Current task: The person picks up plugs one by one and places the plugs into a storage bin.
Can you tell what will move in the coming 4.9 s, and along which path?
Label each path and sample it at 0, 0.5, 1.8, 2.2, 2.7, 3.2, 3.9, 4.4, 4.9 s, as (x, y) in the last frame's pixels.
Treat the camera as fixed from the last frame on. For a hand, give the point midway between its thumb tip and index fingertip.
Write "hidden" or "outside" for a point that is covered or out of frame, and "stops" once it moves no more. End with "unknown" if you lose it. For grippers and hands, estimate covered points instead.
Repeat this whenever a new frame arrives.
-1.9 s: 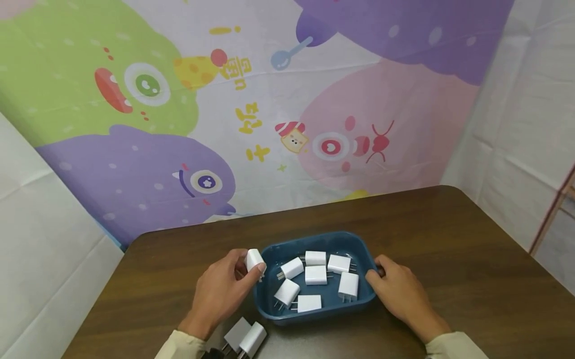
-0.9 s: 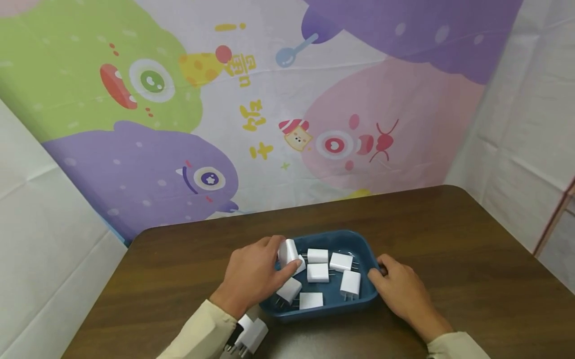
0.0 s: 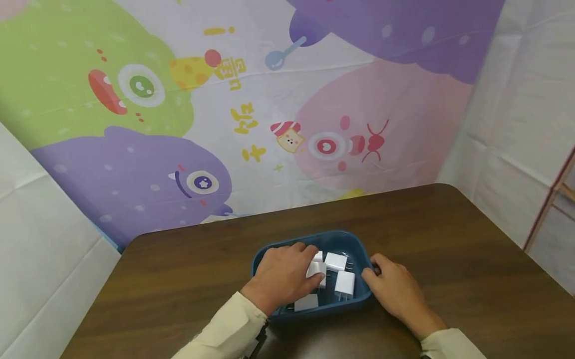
white charger plug: (232, 332) (232, 332) (232, 332) (232, 332) (232, 332) (232, 332) (231, 329) (225, 332) (220, 332)
left hand: (314, 261) (309, 263) (256, 277) (249, 284) (244, 291) (236, 312) (236, 322) (231, 325) (224, 324)

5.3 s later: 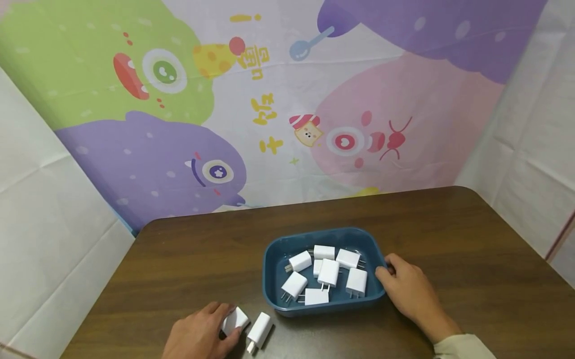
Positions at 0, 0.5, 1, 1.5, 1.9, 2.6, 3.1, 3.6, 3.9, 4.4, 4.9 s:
white charger plug: (235, 321) (236, 321) (238, 318) (238, 316) (239, 310) (243, 294) (248, 282) (252, 275) (258, 271) (280, 273) (295, 279)
left hand: (237, 314) (238, 316) (239, 313) (238, 312) (239, 305) (243, 289) (248, 276) (251, 269) (256, 265) (278, 266) (291, 274)

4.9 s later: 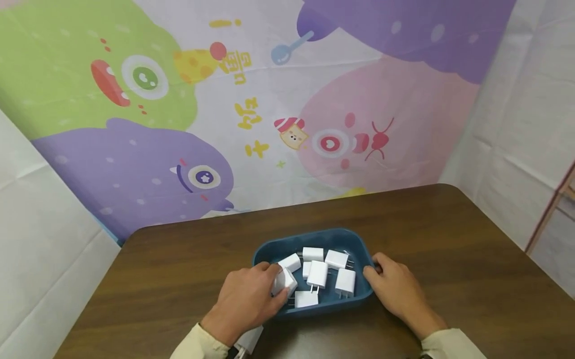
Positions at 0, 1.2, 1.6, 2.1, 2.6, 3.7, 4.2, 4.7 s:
white charger plug: (284, 282) (281, 302) stops
left hand: (280, 277) (261, 276) (253, 290) (245, 300) (238, 315) (238, 330) (242, 326) (252, 324)

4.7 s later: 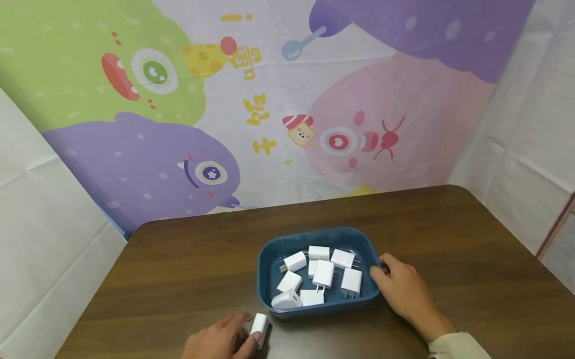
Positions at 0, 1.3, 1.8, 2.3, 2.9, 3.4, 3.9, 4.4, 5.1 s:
white charger plug: (259, 328) (250, 335) (242, 321) (244, 311) (248, 301) (253, 293) (263, 283) (276, 278) (290, 276)
left hand: (257, 321) (248, 333) (242, 320) (244, 310) (247, 301) (250, 293) (258, 282) (270, 276) (284, 272)

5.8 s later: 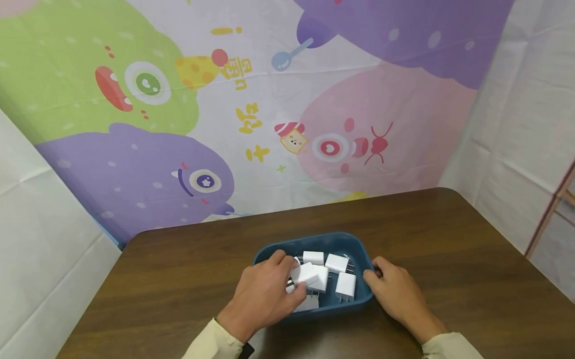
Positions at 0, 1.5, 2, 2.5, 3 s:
white charger plug: (305, 276) (330, 298) stops
left hand: (297, 272) (320, 277) (300, 276) (280, 278) (257, 275)

